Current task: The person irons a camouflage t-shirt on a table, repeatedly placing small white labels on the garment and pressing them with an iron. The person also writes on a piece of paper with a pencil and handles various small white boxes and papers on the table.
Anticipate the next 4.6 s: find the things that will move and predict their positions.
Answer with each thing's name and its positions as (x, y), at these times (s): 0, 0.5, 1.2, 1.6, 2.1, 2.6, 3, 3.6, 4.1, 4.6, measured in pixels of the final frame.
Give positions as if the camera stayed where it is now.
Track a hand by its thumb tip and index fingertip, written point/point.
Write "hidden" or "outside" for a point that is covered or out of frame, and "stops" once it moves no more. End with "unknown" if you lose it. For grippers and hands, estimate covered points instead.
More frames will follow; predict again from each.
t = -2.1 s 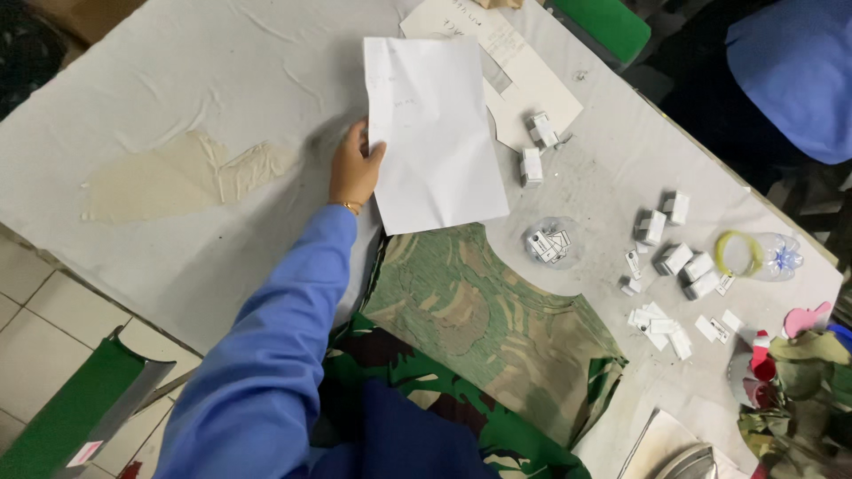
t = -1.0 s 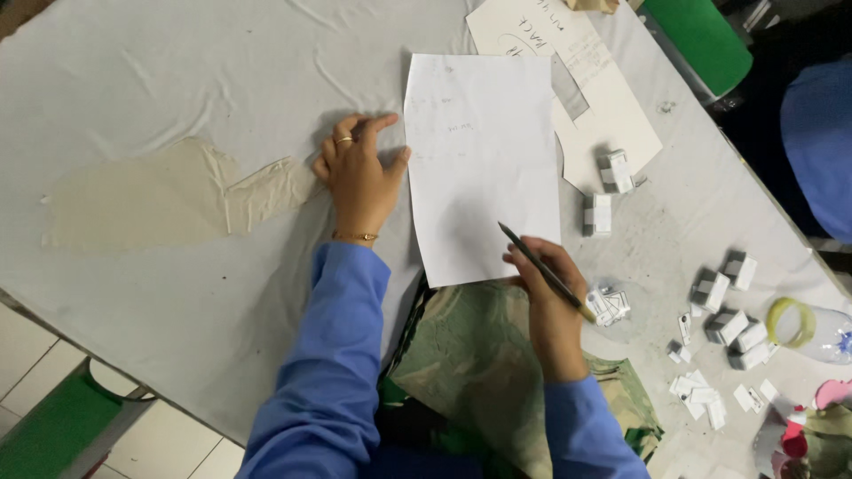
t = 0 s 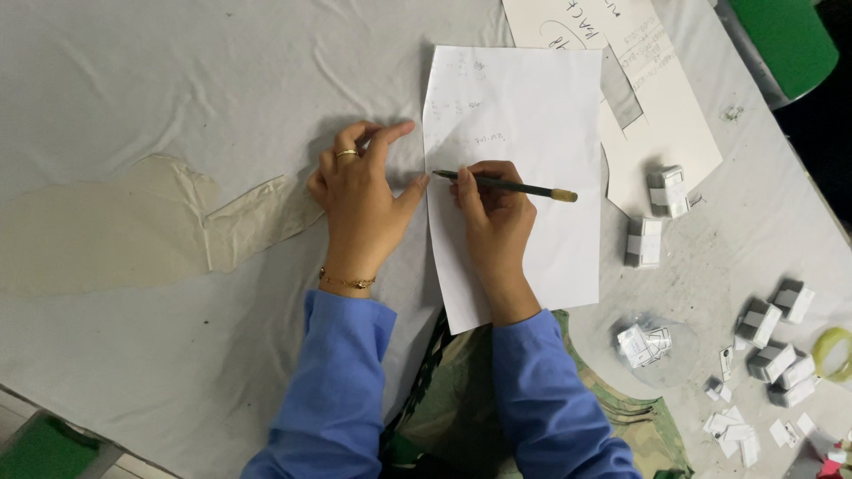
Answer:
dark green pencil: (506, 185) (526, 189) (519, 186) (567, 188) (579, 191) (576, 186) (519, 189) (515, 188) (522, 190) (509, 193)
right hand: (463, 171)/(469, 177) (482, 171)/(485, 179) (479, 170)/(482, 179) (540, 163)/(535, 166) (551, 160)/(554, 156) (545, 161)/(545, 162) (466, 171)/(483, 176) (463, 172)/(477, 177) (468, 181)/(483, 184) (458, 183)/(471, 185)

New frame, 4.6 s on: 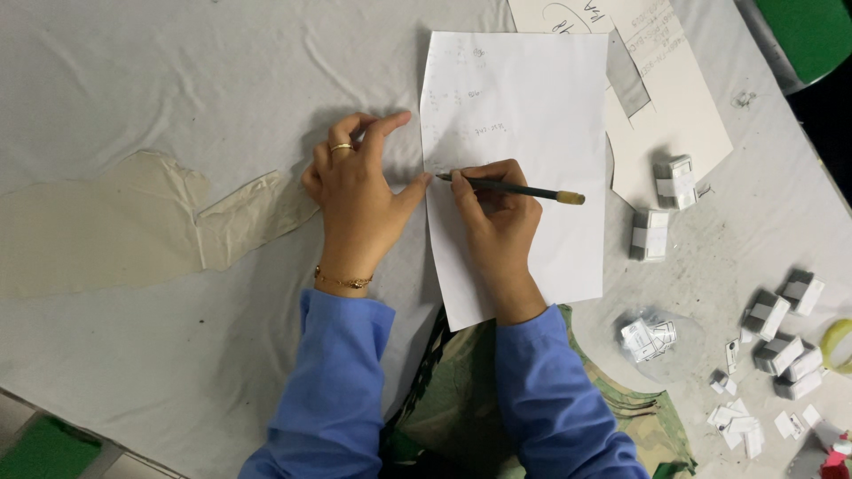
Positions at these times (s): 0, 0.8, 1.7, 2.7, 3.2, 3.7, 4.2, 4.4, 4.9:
dark green pencil: (510, 188) (507, 187) (517, 185) (535, 178) (531, 179) (530, 183) (524, 184) stops
right hand: (456, 177)/(470, 180) (454, 178)/(467, 180) (462, 175)/(476, 177) (479, 162)/(493, 168) (478, 164)/(491, 170) (472, 173)/(486, 179) (468, 177)/(481, 181) stops

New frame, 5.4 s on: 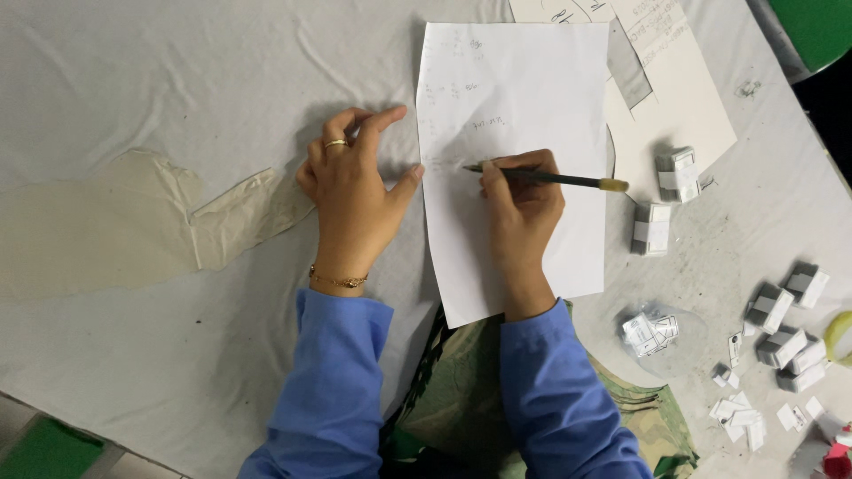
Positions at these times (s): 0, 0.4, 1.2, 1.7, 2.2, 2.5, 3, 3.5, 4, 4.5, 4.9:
dark green pencil: (546, 177) (541, 175) (546, 174) (593, 178) (586, 176) (565, 173) (539, 211) (482, 246) (482, 248) (493, 250) (504, 244)
left hand: (416, 177)/(399, 114) (418, 175)/(400, 115) (417, 177)/(400, 115) (414, 175)/(398, 114) (412, 172)/(399, 114) (407, 169)/(400, 115) (419, 187)/(396, 111) (421, 195)/(397, 110) stops
right hand: (483, 166)/(498, 170) (484, 163)/(498, 167) (489, 165)/(502, 171) (536, 158)/(553, 167) (527, 159)/(545, 167) (506, 166)/(518, 169) (489, 173)/(506, 184) (439, 204)/(448, 206) (439, 206)/(446, 210) (445, 205)/(452, 208) (461, 202)/(473, 203)

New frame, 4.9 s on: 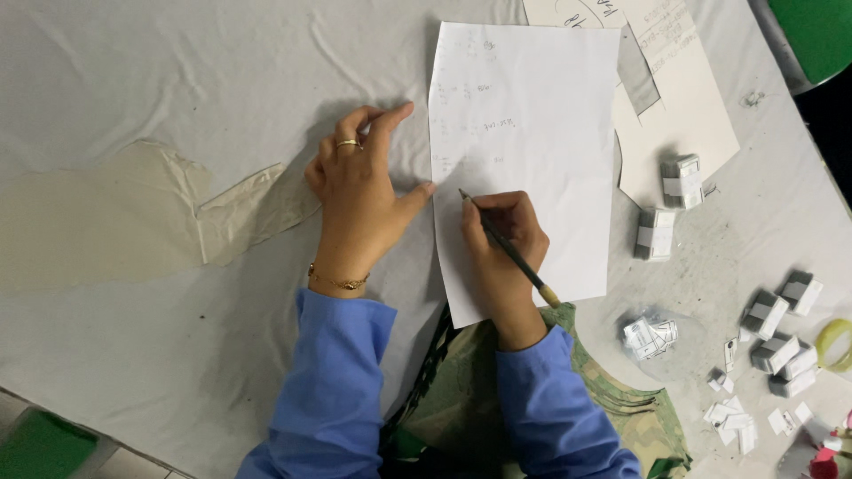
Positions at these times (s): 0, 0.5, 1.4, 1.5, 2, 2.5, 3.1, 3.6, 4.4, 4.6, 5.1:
white sheet of paper: (523, 169) (523, 168) (520, 165) (521, 174) (521, 174) (521, 174) (521, 174) (521, 174) (530, 149) (536, 157) (500, 235)
dark green pencil: (509, 247) (497, 263) (502, 251) (528, 256) outside outside hidden hidden hidden hidden hidden
left hand: (427, 195)/(407, 110) (429, 194)/(406, 108) (428, 191)/(407, 107) (424, 179)/(407, 107) (450, 145)/(444, 134) outside/(500, 444) outside/(461, 452) outside (465, 171)/(413, 139) (439, 158)/(435, 140) (355, 187)/(337, 148)
right hand: (467, 204)/(478, 205) (453, 207)/(462, 214) (466, 207)/(475, 213) (488, 211)/(496, 217) outside outside outside outside (685, 391)/(696, 387) (636, 332)/(657, 326) (653, 340)/(669, 332)

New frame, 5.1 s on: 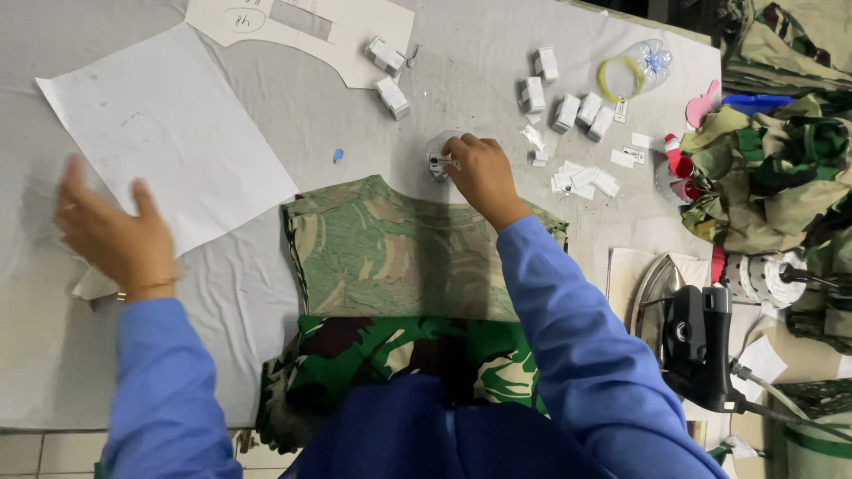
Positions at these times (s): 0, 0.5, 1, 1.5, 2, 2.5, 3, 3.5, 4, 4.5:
small white printed label: hidden (451, 223) (454, 243) (456, 246) (464, 241) (470, 243) (464, 247) (461, 266) (473, 269) (437, 241)
small white printed label: hidden hidden hidden hidden hidden hidden hidden hidden (480, 259) (473, 198)
left hand: (144, 189)/(95, 168) (436, 221)/(440, 200) (436, 229)/(445, 214) (444, 233)/(450, 211) (455, 239)/(455, 212) (460, 245)/(456, 214) (459, 252)/(449, 222) (463, 256)/(473, 238) (466, 262)/(486, 246) (430, 250)/(435, 227)
right hand: (447, 169)/(448, 156) (447, 233)/(454, 214) (452, 253)/(454, 231) (469, 251)/(460, 227) (473, 245)/(463, 223) (471, 253)/(469, 222) (471, 255)/(490, 223) (457, 265)/(460, 253) (462, 284)/(478, 276) (493, 204)/(495, 189)

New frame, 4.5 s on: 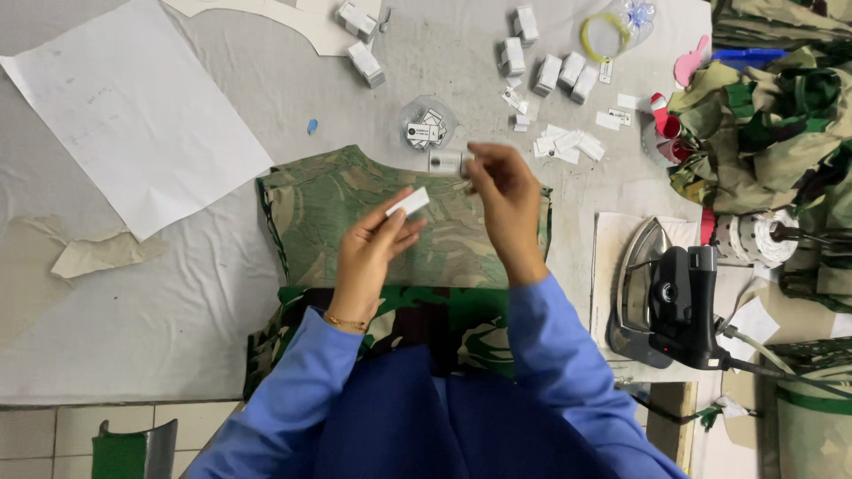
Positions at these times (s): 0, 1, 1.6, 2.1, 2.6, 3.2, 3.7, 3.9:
small white printed label: (407, 204) (476, 261) (418, 224) (420, 224) (420, 225) (420, 225) hidden hidden
small white printed label: (449, 162) (425, 131) stops
black and silver steam iron: (672, 297) (672, 297) (672, 297) (672, 297) (672, 297) (675, 293) (426, 229) (433, 224)
left hand: (402, 214)/(408, 191) (440, 257)/(427, 226) (399, 232)/(366, 186) (403, 231)/(353, 175) (404, 231)/(354, 175) (333, 210)/(308, 180) (300, 216)/(287, 197) (324, 238)/(323, 222)
right hand: (465, 165)/(466, 150) (469, 257)/(464, 245) (420, 226)/(426, 211) (431, 228)/(460, 217) (431, 228)/(460, 218) (686, 253)/(715, 261) (391, 246)/(401, 208) (400, 236)/(414, 199)

